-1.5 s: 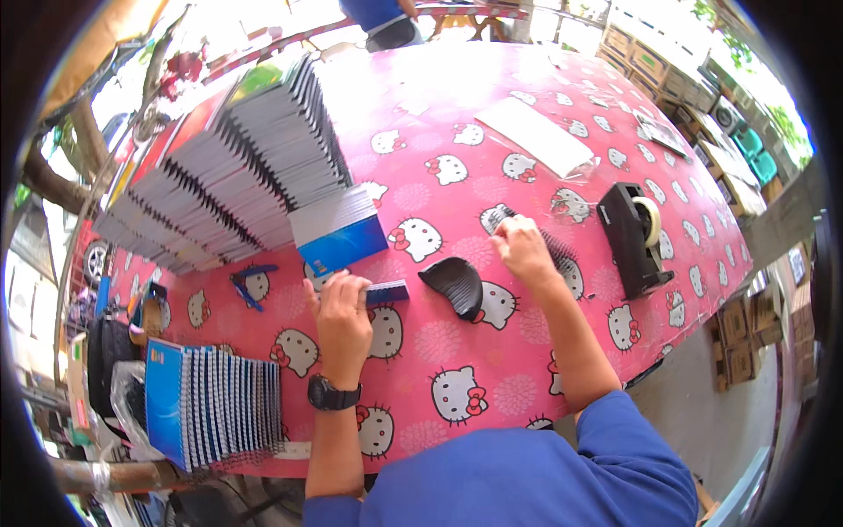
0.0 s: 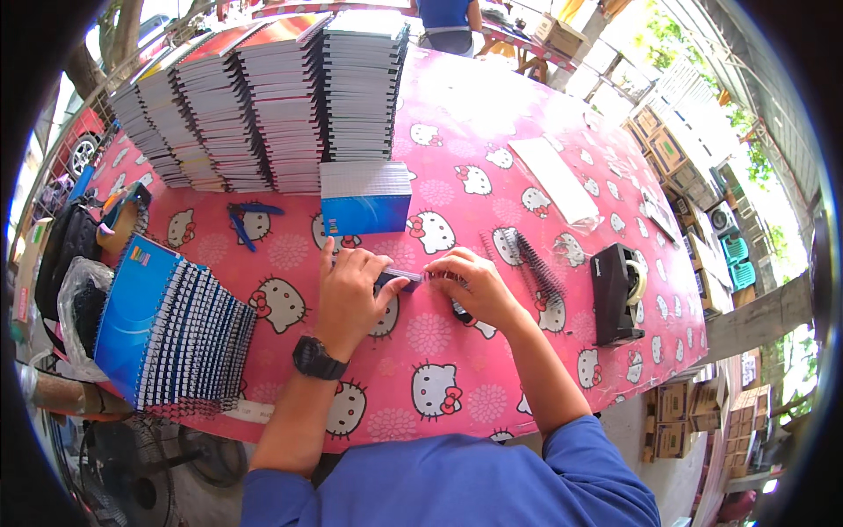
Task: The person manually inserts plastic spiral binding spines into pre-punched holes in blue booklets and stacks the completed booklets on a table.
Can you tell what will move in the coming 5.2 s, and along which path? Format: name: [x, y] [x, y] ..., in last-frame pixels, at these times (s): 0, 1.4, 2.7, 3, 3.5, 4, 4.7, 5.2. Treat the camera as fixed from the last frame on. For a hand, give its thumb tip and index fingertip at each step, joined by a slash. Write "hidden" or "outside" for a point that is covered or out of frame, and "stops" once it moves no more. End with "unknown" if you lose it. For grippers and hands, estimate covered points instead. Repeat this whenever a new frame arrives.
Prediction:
blue booklet: [382, 278] [378, 276] [378, 300] [388, 300] [394, 297] [387, 294] [393, 290] [394, 292]
black spiral binding coil: [448, 277] [444, 306] [433, 313] [458, 320] [454, 312] [441, 302] [448, 289] [444, 291]
curved black rubber pad: [462, 308] [442, 284] [432, 292] [440, 285] [461, 266] [467, 259] stops
left hand: [399, 275]/[387, 264] [419, 296]/[417, 282] [398, 306]/[393, 298] [404, 306]/[399, 293] [406, 307]/[411, 296] [397, 296]/[398, 288] [403, 291]/[398, 283] [410, 296]/[407, 283]
right hand: [435, 284]/[430, 271] [442, 310]/[439, 261] [446, 300]/[427, 286] [437, 294]/[426, 280] [451, 282]/[458, 248] [437, 301]/[433, 299] [440, 297]/[440, 283] [437, 302]/[432, 280]

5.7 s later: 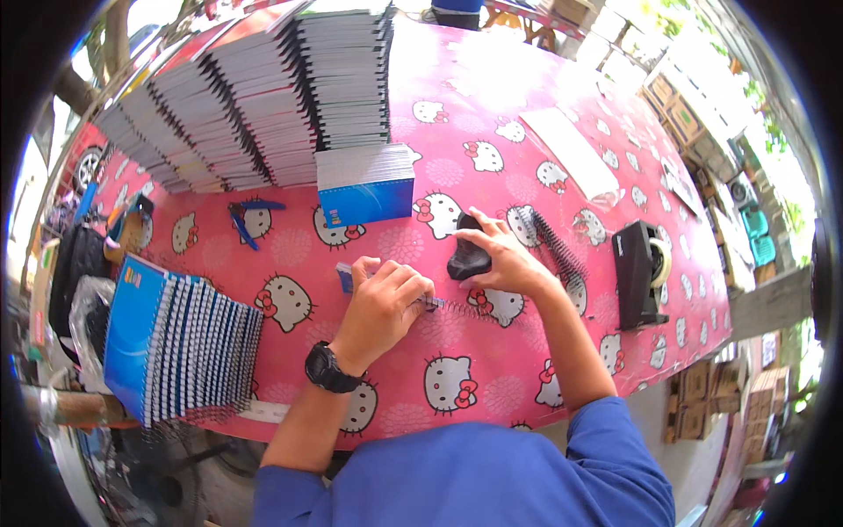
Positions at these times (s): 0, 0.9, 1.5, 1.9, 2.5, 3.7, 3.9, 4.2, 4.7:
blue booklet: [389, 287] [405, 291] [407, 286] [405, 286] [407, 288] stops
black spiral binding coil: [460, 308] [460, 296] [466, 284] [459, 282] [461, 286] [444, 290] [442, 288] [446, 288] [465, 294]
curved black rubber pad: [470, 250] [452, 263] [453, 252] [453, 252] [453, 252] [453, 252] [453, 252] [453, 252] [467, 255]
left hand: [427, 305]/[426, 287] [422, 298]/[409, 284] [415, 286]/[403, 277] [417, 287]/[405, 275] [411, 288]/[405, 277] [418, 289]/[408, 279] [417, 286]/[407, 274] [409, 287]/[400, 277] [412, 291]/[402, 278]
right hand: [465, 284]/[459, 231] [460, 276]/[456, 245] [471, 288]/[469, 279] [462, 298]/[456, 275] [455, 290]/[452, 267] [427, 293]/[422, 270] [425, 291]/[421, 270] [422, 292]/[425, 276] [466, 262]/[472, 220]

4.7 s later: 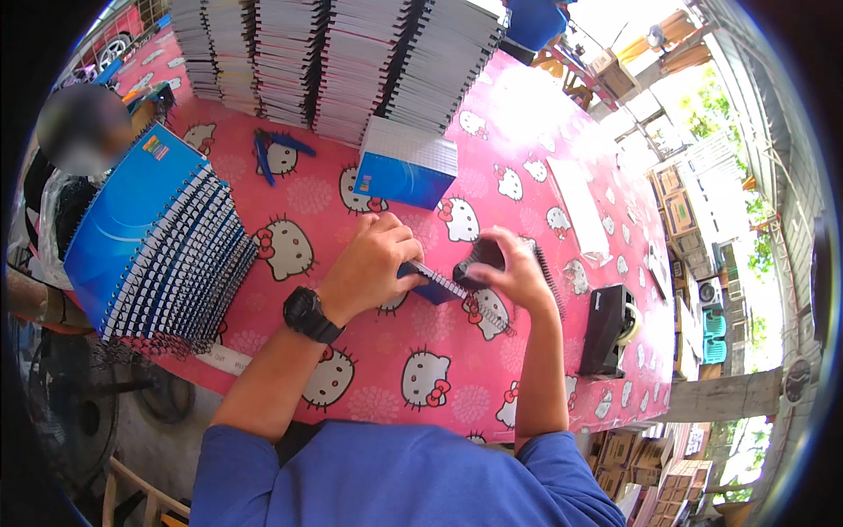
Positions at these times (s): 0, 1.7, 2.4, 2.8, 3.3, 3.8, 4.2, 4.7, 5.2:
blue booklet: [420, 279] [426, 280] [428, 277] [428, 272] [427, 275] [429, 277] [428, 290] stops
black spiral binding coil: [469, 299] [452, 289] [455, 292] [450, 271] [457, 275] [456, 278] [452, 309] [448, 307] [439, 292]
curved black rubber pad: [481, 263] [462, 260] stops
left hand: [417, 281]/[415, 264] [424, 277]/[405, 246] [425, 277]/[409, 247] [430, 271]/[417, 247] [434, 272]/[416, 246] [437, 277]/[416, 248] [425, 290]/[413, 258] stops
right hand: [470, 270]/[486, 234] [471, 275]/[444, 254] [453, 271]/[464, 239] [437, 275]/[446, 263] [437, 274]/[447, 261] [439, 270]/[440, 245] [462, 279]/[463, 234] [462, 285]/[452, 255] [469, 268]/[463, 235]

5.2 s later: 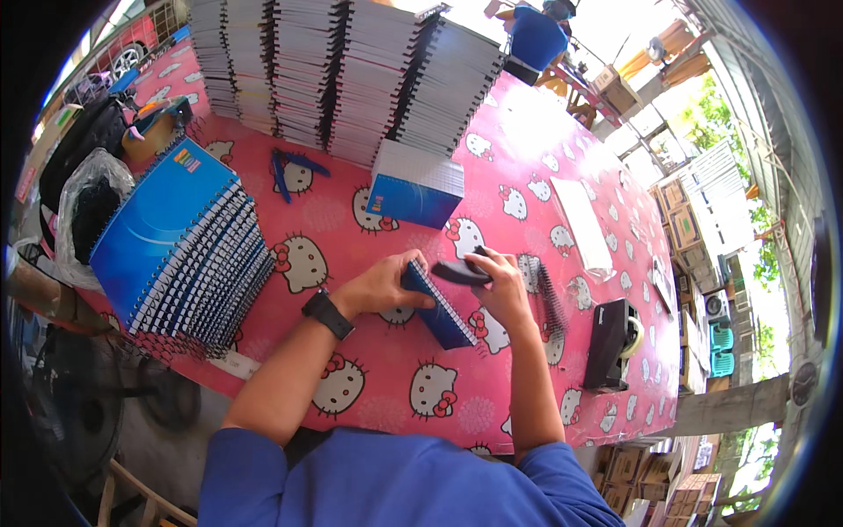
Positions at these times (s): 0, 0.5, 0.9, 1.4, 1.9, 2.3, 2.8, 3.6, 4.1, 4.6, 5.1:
blue booklet: [437, 307] [456, 308] [440, 332] [364, 367] [136, 232] [151, 213] [142, 211] stops
black spiral binding coil: [445, 306] [460, 293] [441, 310] [379, 331] [109, 201] [126, 186] [119, 190] stops
curved black rubber pad: [462, 271] hidden hidden hidden [470, 308] stops
blue booklet: [414, 202] [414, 202] [414, 202] [414, 202] [414, 202] [414, 202] [410, 189] [395, 259] stops
black spiral binding coil: hidden hidden hidden hidden hidden hidden hidden [528, 285] [459, 265] [459, 270] [468, 274]
left hand: [428, 305]/[422, 277] [439, 298]/[427, 281] [423, 311]/[399, 298] [366, 317]/[334, 291] [80, 222]/[101, 198] [97, 207]/[112, 178] [196, 478]/[106, 495] [380, 259]/[404, 247] [402, 259]/[404, 247] stops
right hand: [474, 283]/[469, 252] [438, 295]/[452, 272] [436, 312]/[441, 300] [382, 334]/[369, 280] [222, 173]/[225, 140] [223, 155]/[232, 137] [432, 170]/[432, 164] [505, 257]/[513, 253] [445, 269]/[443, 252] [440, 269]/[438, 257] [439, 269]/[436, 258]

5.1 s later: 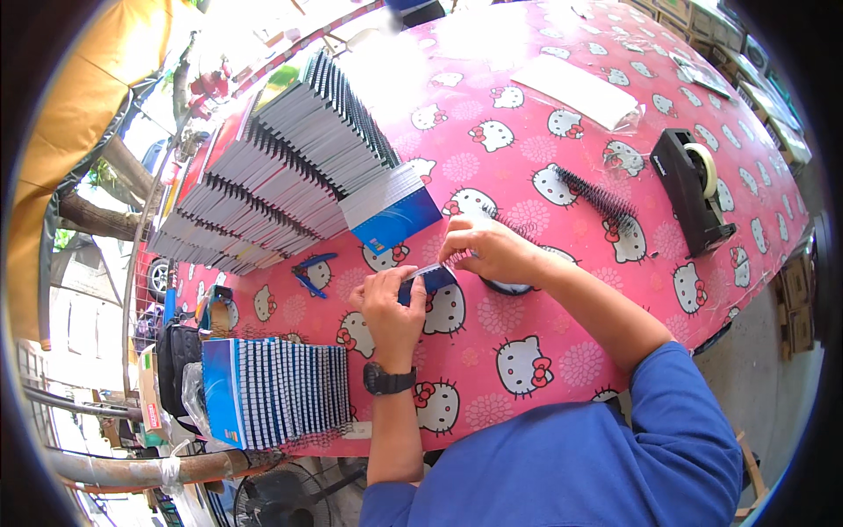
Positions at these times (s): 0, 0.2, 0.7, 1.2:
curved black rubber pad: [506, 281] [506, 281] [502, 271] [504, 260]
blue booklet: [416, 286] [417, 286] [405, 299] [400, 297]
black spiral binding coil: [482, 248] [470, 243] [474, 282] [503, 297]
left hand: [419, 279]/[412, 270] [423, 282]/[413, 271] [450, 288]/[438, 275] [460, 295]/[447, 271]
right hand: [453, 264]/[443, 258] [459, 276]/[445, 264] [502, 275]/[499, 242] [510, 289]/[507, 253]

